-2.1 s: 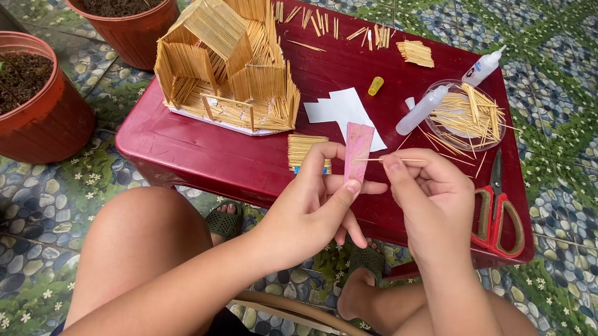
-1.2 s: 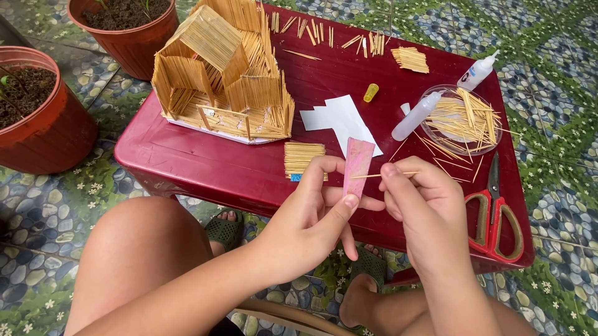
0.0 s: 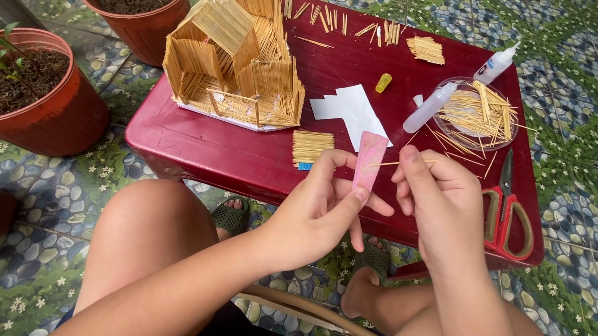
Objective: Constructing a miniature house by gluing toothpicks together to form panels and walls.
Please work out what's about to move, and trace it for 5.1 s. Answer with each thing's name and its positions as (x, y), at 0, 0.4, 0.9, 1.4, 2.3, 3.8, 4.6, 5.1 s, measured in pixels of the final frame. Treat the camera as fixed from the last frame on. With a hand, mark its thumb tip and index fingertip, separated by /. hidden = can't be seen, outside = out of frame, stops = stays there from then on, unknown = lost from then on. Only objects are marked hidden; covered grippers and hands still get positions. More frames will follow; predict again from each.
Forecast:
pink sanding block: (369, 161) (365, 159) (359, 156) (364, 162) (369, 174) (369, 172) (367, 148) (360, 164)
single toothpick: (401, 163) (419, 156) (409, 166) (421, 158) (416, 171) (411, 172) (390, 162) (398, 131)
left hand: (367, 190)/(364, 179) (363, 187)/(359, 175) (359, 185)/(355, 173) (351, 184)/(364, 176) (354, 189)/(374, 188) (355, 190)/(370, 189) (363, 173)/(362, 165) (361, 168)/(360, 182)
right hand: (408, 150)/(395, 182) (426, 145)/(407, 160) (417, 156)/(401, 171) (429, 150)/(412, 162) (414, 168)/(403, 174) (411, 169)/(398, 172) (387, 164)/(383, 163) (473, 107)/(453, 133)

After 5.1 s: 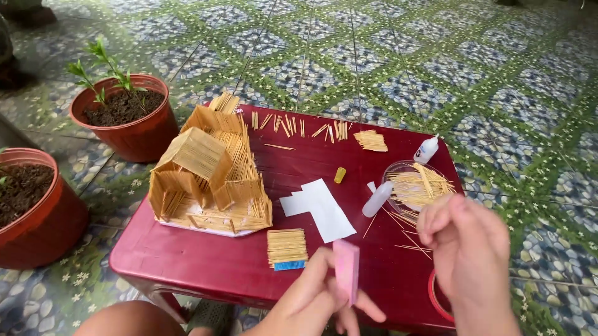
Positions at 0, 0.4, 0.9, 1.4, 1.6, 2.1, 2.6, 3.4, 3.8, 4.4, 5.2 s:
pink sanding block: (347, 271) (358, 212) (352, 211) (353, 168) (355, 161) (353, 164) (356, 171) stops
single toothpick: (381, 234) (384, 207) (377, 238) (391, 186) (388, 190) (371, 195) (379, 194) (377, 201) (402, 182) (376, 194) (368, 197)
left hand: (348, 280)/(349, 288) (342, 235)/(358, 224) (347, 234)/(344, 220) (341, 187)/(351, 181) (344, 183)/(351, 173) (342, 185)/(347, 175) (345, 191)/(351, 176) (348, 197)/(353, 183) (350, 196)/(354, 184) (345, 195)/(351, 181) (348, 200)/(354, 180)
right hand: (454, 200)/(438, 231) (398, 199)/(385, 237) (386, 241)/(379, 252) (395, 185)/(383, 200) (395, 189)/(384, 211) (380, 193)/(368, 225) (392, 191)/(379, 229) (388, 200)/(376, 229) (413, 183)/(395, 209) (386, 198)/(371, 193) (384, 203)/(368, 198)

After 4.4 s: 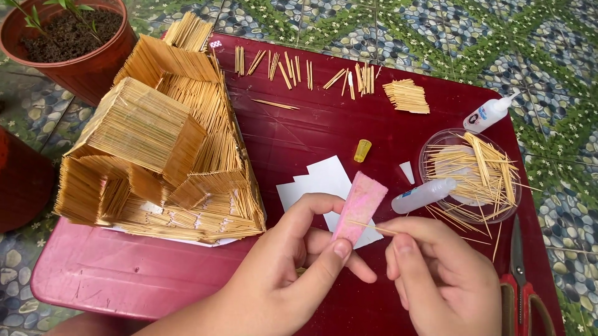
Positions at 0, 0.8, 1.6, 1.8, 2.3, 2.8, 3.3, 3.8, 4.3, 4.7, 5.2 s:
pink sanding block: (360, 208) (357, 211) (356, 248) (342, 264) (312, 273) (311, 266) (310, 257) (311, 254) (311, 256) stops
single toothpick: (385, 231) (375, 233) (393, 276) (410, 285) (313, 290) hidden hidden hidden hidden hidden hidden
left hand: (346, 246)/(354, 219) (350, 252)/(357, 219) (336, 268)/(353, 252) (316, 261)/(347, 266) (281, 260)/(314, 267) (280, 262)/(316, 267) (282, 256)/(314, 263) (285, 257)/(311, 262) (284, 258)/(310, 263) (286, 260)/(308, 265) (288, 260)/(316, 259)
right hand: (399, 240)/(378, 229) (395, 244)/(374, 235) (399, 285)/(390, 288) (412, 289)/(406, 295) (333, 314)/(308, 283) (325, 295)/(302, 280) (333, 295)/(309, 279) (331, 297)/(304, 280) (325, 299)/(303, 279) (324, 302)/(301, 279) (322, 302)/(301, 284)

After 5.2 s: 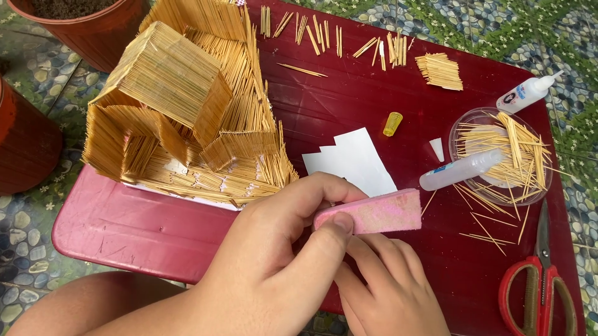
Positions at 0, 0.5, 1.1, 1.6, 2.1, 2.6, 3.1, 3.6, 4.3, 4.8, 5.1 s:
pink sanding block: (371, 214) (368, 212) (367, 215) (366, 208) (382, 217) (377, 215) (387, 221) (396, 228) (422, 254) (422, 250) (432, 257)
left hand: (342, 217)/(368, 219) (343, 213)/(363, 219) (341, 215)/(366, 221) (335, 205)/(367, 213) (343, 213)/(380, 229) (345, 216)/(370, 232) (357, 225)/(375, 242) (368, 231)/(392, 243) (388, 251)/(415, 273) (393, 249)/(410, 269) (401, 252)/(420, 276)
right hand: (350, 270)/(329, 251) (354, 271)/(329, 243) (358, 263)/(337, 239) (375, 244)/(380, 243) (522, 208)/(533, 221) (514, 205)/(503, 214) (532, 225)/(514, 200) (500, 242)/(487, 241) (479, 231)/(477, 222) (483, 214)/(484, 219) (477, 204)/(476, 201)

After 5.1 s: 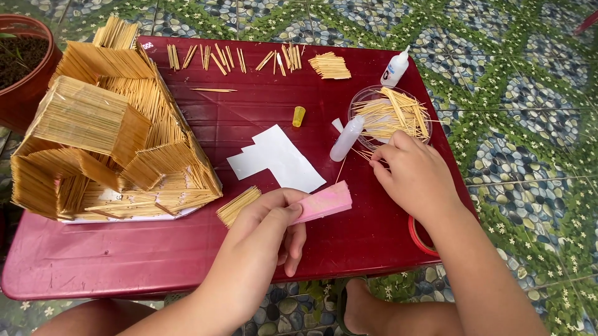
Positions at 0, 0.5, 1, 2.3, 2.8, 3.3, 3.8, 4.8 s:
pink sanding block: (320, 203) (323, 206) (322, 202) (317, 190) (317, 194) (309, 205) (327, 208) (322, 203)
single toothpick: hidden hidden hidden hidden (395, 185) (377, 209) (373, 221) (378, 197)
left hand: (296, 207)/(315, 220) (301, 209)/(317, 223) (296, 208)/(315, 222) (295, 203)/(306, 214) (295, 206)/(301, 217) (305, 226)/(311, 220) (321, 230)/(340, 211) (324, 232)/(329, 198)
right hand: (376, 163)/(378, 161) (374, 161)/(379, 166) (430, 131)/(429, 131) (401, 174)/(393, 171) (404, 170)/(396, 171) (384, 197)/(403, 228) (359, 213)/(377, 249) (369, 197)/(372, 223)

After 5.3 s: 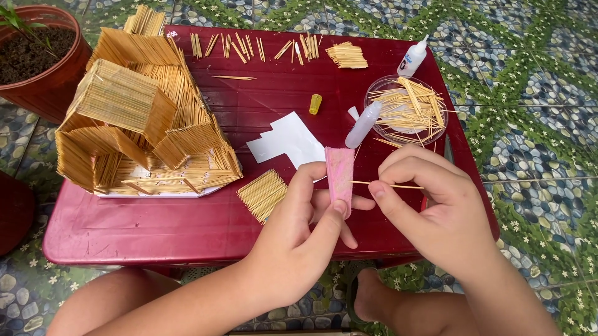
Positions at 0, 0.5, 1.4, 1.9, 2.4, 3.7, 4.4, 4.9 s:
pink sanding block: (339, 179) (343, 182) (310, 203) (304, 225) (306, 232) (308, 241) (301, 237) (309, 213)
single toothpick: (388, 185) (385, 186) (373, 196) (368, 213) (372, 226) (368, 224) (364, 220) (350, 211)
left hand: (342, 204)/(347, 181) (341, 205)/(351, 186) (363, 209)/(361, 196) (365, 222)/(367, 214) (367, 231)/(367, 221) (365, 233)/(361, 222) (363, 228)/(356, 220) (362, 223)/(339, 214)
right hand: (375, 184)/(378, 194) (369, 188)/(368, 190) (358, 205)/(356, 199) (363, 211)/(352, 212) (366, 215)/(357, 224) (360, 215)/(362, 220) (358, 217)/(357, 223) (358, 218)/(357, 216)

